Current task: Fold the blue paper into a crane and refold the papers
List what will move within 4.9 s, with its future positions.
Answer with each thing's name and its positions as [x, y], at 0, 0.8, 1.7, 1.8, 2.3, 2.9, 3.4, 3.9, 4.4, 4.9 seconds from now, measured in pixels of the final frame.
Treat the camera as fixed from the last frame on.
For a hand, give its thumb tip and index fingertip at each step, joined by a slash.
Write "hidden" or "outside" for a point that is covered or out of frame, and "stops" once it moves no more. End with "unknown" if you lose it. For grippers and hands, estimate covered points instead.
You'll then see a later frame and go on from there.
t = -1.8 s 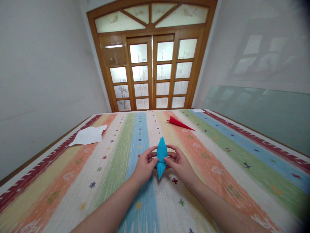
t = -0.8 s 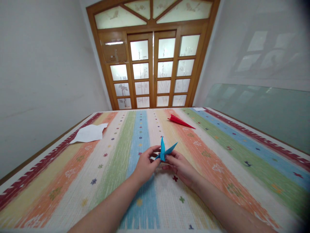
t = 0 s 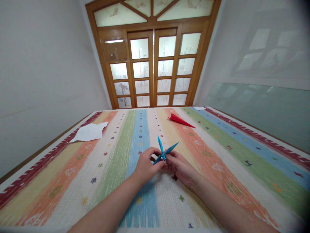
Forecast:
blue paper crane: [164, 155] [163, 156] [163, 156] [163, 157] [162, 156] [162, 157] [165, 161] [165, 167] stops
left hand: [164, 162]/[163, 156] [161, 155]/[162, 152] [163, 156]/[158, 149] [162, 155]/[158, 149] [160, 154]/[156, 148] [161, 156]/[158, 149] [162, 155]/[159, 159] [156, 152]/[155, 150] [157, 154]/[157, 152] [156, 151]/[153, 148]
right hand: [165, 154]/[162, 153] [165, 155]/[163, 155] [167, 160]/[161, 161] [168, 159]/[162, 161] [163, 158]/[165, 144] [164, 156]/[162, 157] [163, 157]/[160, 158] [162, 163]/[159, 163] stops

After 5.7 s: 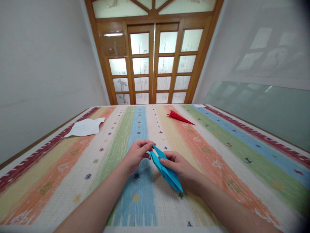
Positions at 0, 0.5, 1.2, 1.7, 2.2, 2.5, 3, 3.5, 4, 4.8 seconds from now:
blue paper crane: [165, 167] [164, 166] [164, 166] [166, 162] [157, 157] [156, 160] [157, 168] [161, 172] [162, 168] [164, 162]
left hand: [153, 143]/[155, 146] [153, 144]/[152, 144] [155, 146]/[153, 144] [159, 148]/[159, 149] [155, 144]/[155, 148] [151, 150]/[153, 150] [153, 159]/[154, 162] [156, 149]/[161, 149] [158, 149]/[158, 146] [138, 135]/[146, 139]
right hand: [160, 161]/[158, 164] [158, 160]/[158, 165] [158, 161]/[158, 164] [161, 153]/[160, 157] [171, 143]/[163, 145] [167, 147]/[163, 147] [158, 160]/[153, 160] [158, 163]/[160, 166] [159, 156]/[160, 160] [164, 150]/[164, 153]

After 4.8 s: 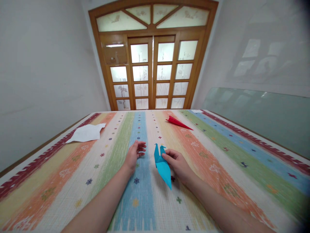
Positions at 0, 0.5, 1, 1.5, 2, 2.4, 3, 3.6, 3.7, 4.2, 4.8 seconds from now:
blue paper crane: [162, 166] [164, 163] [163, 162] [159, 151] [165, 149] [164, 150] stops
left hand: [137, 140]/[145, 144] [143, 146]/[145, 151] [147, 149]/[146, 152] [147, 151]/[146, 155] [147, 150]/[147, 152] [147, 149]/[146, 152] [148, 148]/[147, 151] [147, 148]/[147, 151] [147, 149]/[147, 151] [147, 150]/[147, 153] [150, 154]/[149, 154]
right hand: [162, 154]/[162, 157] [165, 153]/[164, 156] [164, 153]/[167, 158] [161, 143]/[163, 147] [167, 142]/[169, 146] [167, 143]/[168, 147] [166, 143]/[167, 147] [165, 144]/[166, 147] [164, 144]/[166, 148] [164, 146]/[165, 149] [166, 143]/[167, 146]

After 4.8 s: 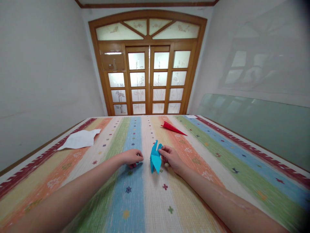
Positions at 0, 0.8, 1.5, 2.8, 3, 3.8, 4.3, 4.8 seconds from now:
blue paper crane: [155, 157] [153, 167] [152, 158] [160, 155] [158, 155] [157, 156] [156, 153] [156, 153]
left hand: [143, 160]/[143, 160] [152, 155]/[153, 154] [148, 147]/[148, 147] [152, 157]/[159, 159] [153, 154]/[157, 154] [155, 156]/[150, 162] [153, 154]/[149, 158] [152, 151]/[151, 157]
right hand: [159, 150]/[160, 152] [157, 159]/[156, 161] [162, 152]/[161, 154] [162, 149]/[159, 151] [160, 151]/[158, 150] [160, 152]/[160, 153] [163, 148]/[163, 154] [163, 147]/[163, 154]

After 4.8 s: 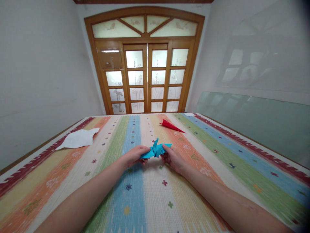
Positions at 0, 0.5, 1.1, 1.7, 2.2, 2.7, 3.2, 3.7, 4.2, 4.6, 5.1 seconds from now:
blue paper crane: [155, 151] [154, 151] [154, 153] [153, 152] [155, 152] [156, 152] [152, 149] [152, 149] [157, 149] [165, 135] [190, 133]
left hand: [152, 149]/[150, 155] [150, 148]/[150, 154] [150, 149]/[150, 155] [150, 149]/[150, 154] [151, 150]/[149, 156] [151, 150]/[150, 155] [147, 148]/[148, 152] [148, 149]/[150, 153] [150, 150]/[153, 155] [153, 155]/[154, 158] [155, 160]/[156, 162]
right hand: [162, 145]/[162, 151] [161, 144]/[161, 150] [161, 145]/[161, 150] [160, 145]/[160, 150] [162, 145]/[162, 151] [163, 144]/[165, 149] [167, 141]/[168, 150] [163, 147]/[162, 144] [165, 143]/[166, 145] [173, 130]/[173, 132] [195, 129]/[197, 128]

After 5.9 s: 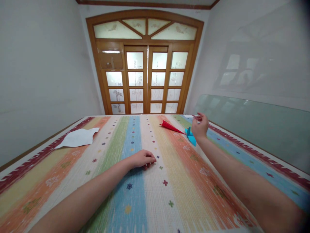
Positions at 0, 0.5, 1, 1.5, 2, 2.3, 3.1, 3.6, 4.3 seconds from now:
creased white paper sheet: [78, 138] [78, 138] [78, 138] [85, 137] [136, 140] [148, 126] [151, 145] [151, 147] [154, 154]
left hand: [156, 161]/[156, 164] [132, 144]/[132, 144] [103, 142]/[95, 141] [103, 138]/[100, 135] [132, 135]/[135, 126] [129, 127]/[125, 117] [137, 142]/[139, 141] [137, 145]/[138, 142] [137, 145]/[137, 144]
right hand: [195, 120]/[198, 114] [159, 150]/[156, 141] [163, 151]/[158, 151] [162, 152]/[158, 154] [159, 157]/[153, 155] [161, 148]/[157, 150] [163, 145]/[162, 143] [165, 145]/[164, 144] [168, 146]/[166, 144]

